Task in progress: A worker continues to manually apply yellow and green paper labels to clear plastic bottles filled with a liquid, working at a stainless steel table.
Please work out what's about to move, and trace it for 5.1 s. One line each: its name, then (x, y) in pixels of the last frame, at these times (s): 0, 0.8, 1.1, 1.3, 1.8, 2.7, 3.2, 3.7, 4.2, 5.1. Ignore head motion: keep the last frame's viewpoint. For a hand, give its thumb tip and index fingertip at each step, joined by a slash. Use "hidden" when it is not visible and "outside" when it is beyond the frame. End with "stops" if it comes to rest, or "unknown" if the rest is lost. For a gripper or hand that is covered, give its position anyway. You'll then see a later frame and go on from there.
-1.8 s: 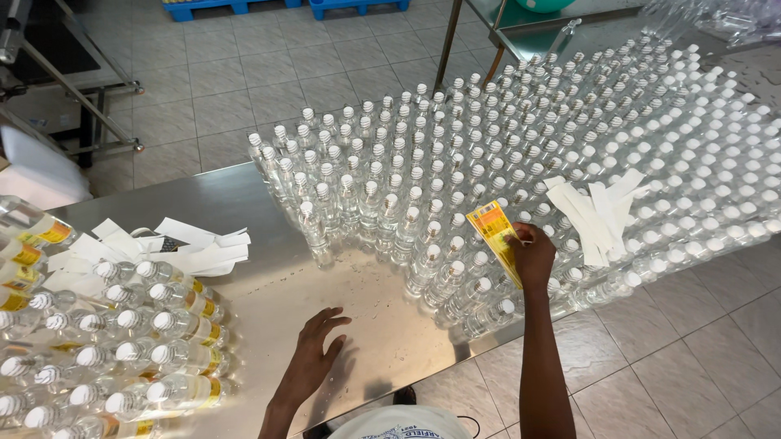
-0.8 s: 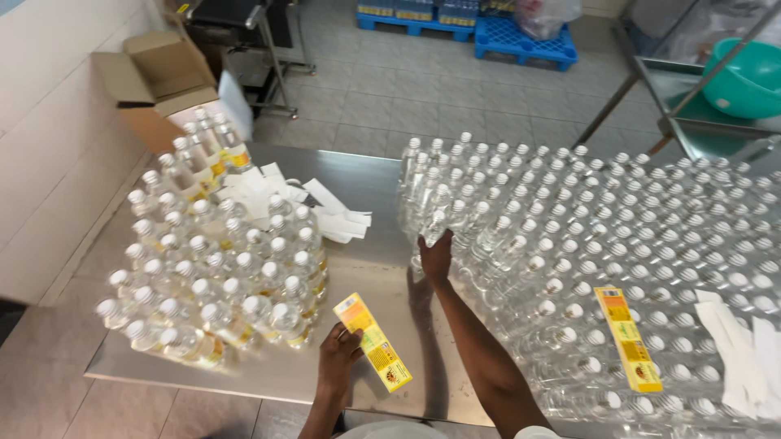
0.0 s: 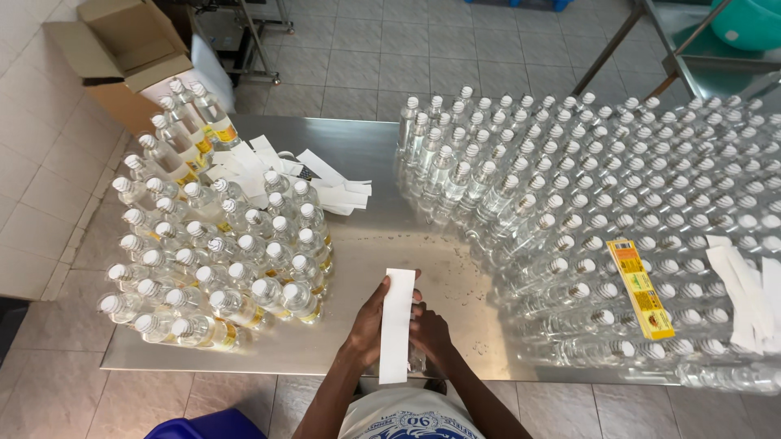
yellow and green label: (397, 324) (420, 325) (426, 330) (430, 328) (451, 322) (454, 309) (443, 289) (448, 298) (468, 313) (473, 290)
clear plastic bottle: (416, 341) (523, 318) stops
white label backing strip: (397, 324) (427, 326) (434, 330) (438, 328) (461, 321) (464, 308) (453, 288) (461, 296) (484, 308) (486, 289)
left hand: (389, 278)/(420, 274) (424, 293)/(431, 288) (429, 295)/(432, 285) (433, 296)/(435, 280) (438, 294)/(441, 288) (429, 288)/(435, 288) (397, 275)/(395, 268) (431, 293)/(429, 276) (480, 319)/(483, 293) (412, 296)/(415, 300)
right hand: (405, 326)/(414, 320) (447, 292)/(438, 290) (451, 294)/(440, 294) (451, 296)/(440, 296) (469, 291)/(465, 286) (454, 306)/(465, 284) (470, 328)/(474, 299) (490, 311)/(494, 299) (487, 319)/(490, 310) (538, 292)/(538, 291)

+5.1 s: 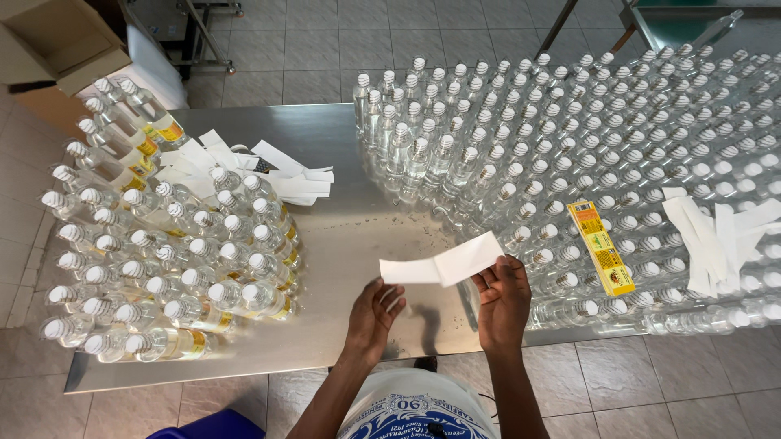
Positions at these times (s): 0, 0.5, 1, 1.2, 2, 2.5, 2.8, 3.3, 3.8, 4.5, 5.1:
yellow and green label: (439, 267) (441, 318) (418, 285) (428, 284) (419, 281) (363, 280) (354, 295) (369, 294) (403, 276) (369, 299) (386, 321)
clear plastic bottle: (469, 296) (469, 296) (469, 296) (469, 296) (469, 296) (469, 296) (469, 296) (487, 284) (399, 303) (384, 308) (384, 308)
white label backing strip: (442, 267) (440, 317) (420, 284) (432, 285) (439, 293) (545, 282) (461, 264) (425, 228) stops
left hand: (380, 280)/(382, 284) (425, 286)/(427, 283) (398, 273)/(406, 270) (401, 276)/(407, 273) (434, 289)/(438, 282) (326, 281)/(324, 268) (340, 287)/(351, 276) (361, 306)/(367, 287) (371, 287)/(364, 287) (357, 304)/(360, 307) (368, 329)/(359, 332)
right hand: (503, 262)/(503, 260) (442, 283)/(437, 278) (449, 290)/(438, 282) (439, 286)/(437, 275) (450, 279)/(445, 275) (586, 274)/(588, 274) (491, 264)/(491, 257) (464, 302)/(496, 276) (387, 324)/(411, 301) (393, 291)/(386, 289) (402, 323)/(406, 320)

